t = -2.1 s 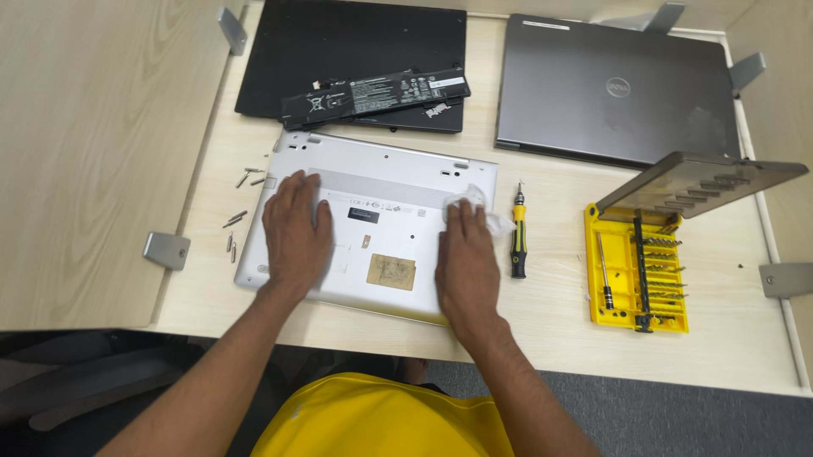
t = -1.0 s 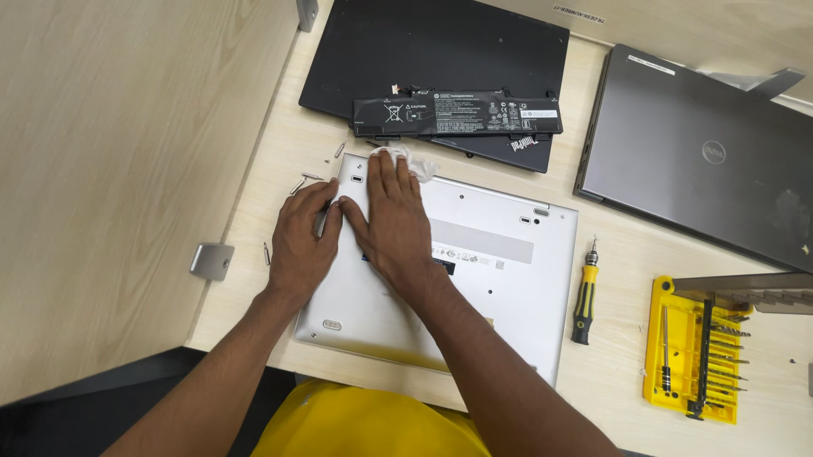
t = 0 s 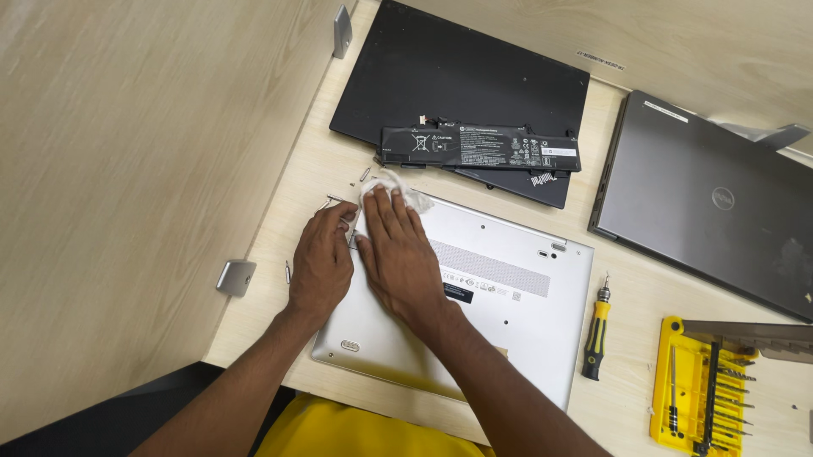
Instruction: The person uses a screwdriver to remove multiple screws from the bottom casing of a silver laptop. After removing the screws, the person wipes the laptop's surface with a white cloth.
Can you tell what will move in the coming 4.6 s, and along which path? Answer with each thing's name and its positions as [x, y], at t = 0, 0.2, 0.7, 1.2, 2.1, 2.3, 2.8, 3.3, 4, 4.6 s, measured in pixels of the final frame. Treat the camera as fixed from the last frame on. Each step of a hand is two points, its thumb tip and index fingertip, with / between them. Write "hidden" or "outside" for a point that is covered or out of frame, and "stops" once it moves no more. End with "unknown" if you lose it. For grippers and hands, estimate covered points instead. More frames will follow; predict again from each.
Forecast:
white cloth: [391, 193] [391, 247] [415, 309] [611, 373] [527, 315] [556, 304] [544, 264] [545, 255] [534, 257] [498, 260]
yellow and black screwdriver: [596, 331] [596, 331] [596, 331] [604, 314] [658, 364] stops
left hand: [339, 231]/[352, 210] [348, 229]/[362, 213] [374, 242]/[371, 225] [367, 264]/[371, 230] [373, 258]/[373, 223] [374, 258]/[373, 223] [372, 257]/[371, 223] [372, 255]/[371, 221] [372, 256]/[372, 222] [365, 254]/[371, 224]
right hand: [360, 238]/[373, 196] [351, 306]/[366, 255] [361, 378]/[387, 316] [530, 382]/[587, 349] [444, 346]/[499, 303] [478, 321]/[530, 281] [471, 285]/[518, 241] [472, 271]/[518, 231] [455, 273]/[507, 236] [424, 278]/[473, 238]

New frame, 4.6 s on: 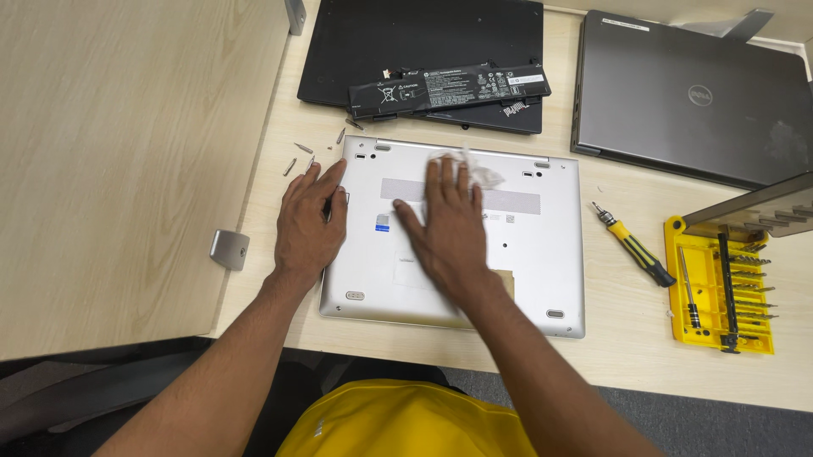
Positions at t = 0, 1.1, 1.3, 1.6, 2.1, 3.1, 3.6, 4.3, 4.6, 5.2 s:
white cloth: [465, 170] [493, 237] [516, 239] [506, 182] [460, 166] [424, 162] [375, 193] [375, 186] [386, 204] [533, 187]
left hand: [339, 192]/[340, 165] [343, 194]/[344, 167] [342, 192]/[344, 166] [343, 193]/[343, 165] [341, 190]/[341, 164] [340, 189]/[339, 169] [342, 186]/[342, 174] [340, 186]/[341, 175] [342, 182]/[340, 170] [381, 191]/[373, 157]
right hand: [397, 200]/[438, 158] [500, 242]/[495, 227] [469, 269]/[480, 258] [490, 224]/[481, 197] [443, 196]/[433, 180] [417, 183]/[414, 160] [373, 226]/[370, 213] [371, 224]/[367, 216] [387, 237]/[382, 226] [511, 218]/[515, 198]

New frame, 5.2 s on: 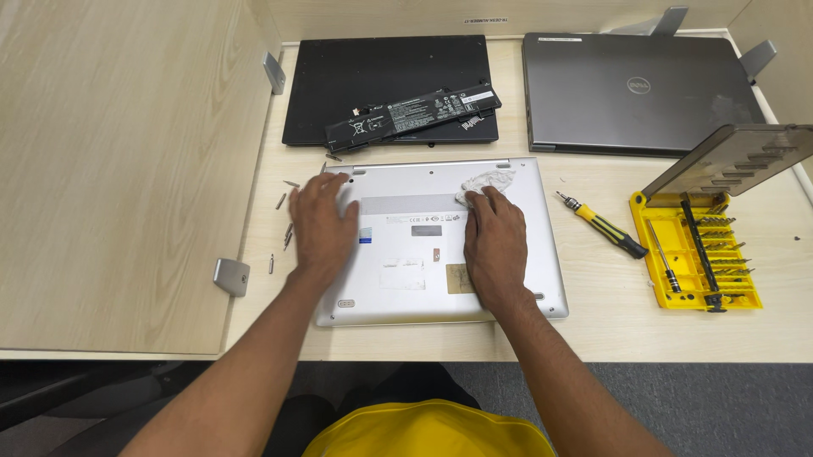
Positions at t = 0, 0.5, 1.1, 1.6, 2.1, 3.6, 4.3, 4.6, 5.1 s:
white cloth: [485, 184] [484, 184] [484, 183] [483, 186] [489, 200] [447, 195] [471, 186] [464, 161] [485, 144]
left hand: [353, 207]/[343, 178] [407, 207]/[406, 190] [315, 227]/[306, 207] [357, 192]/[357, 179] [414, 207]/[414, 192] [410, 203]/[415, 188] [405, 201]/[410, 185] [421, 189]/[426, 174] [412, 175]/[414, 154]
right hand: [470, 213]/[472, 196] [468, 214]/[470, 195] [470, 215]/[472, 196] [469, 217]/[469, 197] [478, 225]/[480, 218] [442, 225]/[440, 218] [460, 211]/[462, 199] [451, 178]/[452, 170] [473, 157]/[476, 152]

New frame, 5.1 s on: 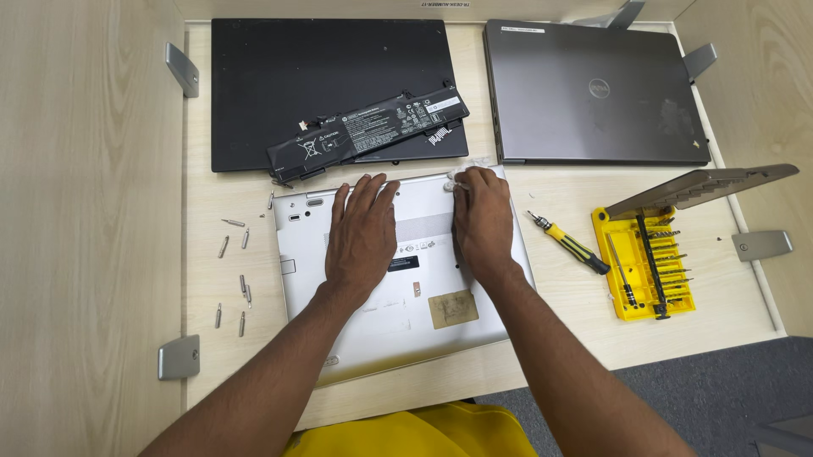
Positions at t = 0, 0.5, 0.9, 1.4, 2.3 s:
white cloth: [470, 171] [490, 162] [515, 163] [511, 159] [485, 182]
right hand: [458, 187]/[460, 179] [482, 176]/[480, 168] [503, 172]/[500, 164] [497, 178]/[494, 167] [468, 211]/[465, 197]

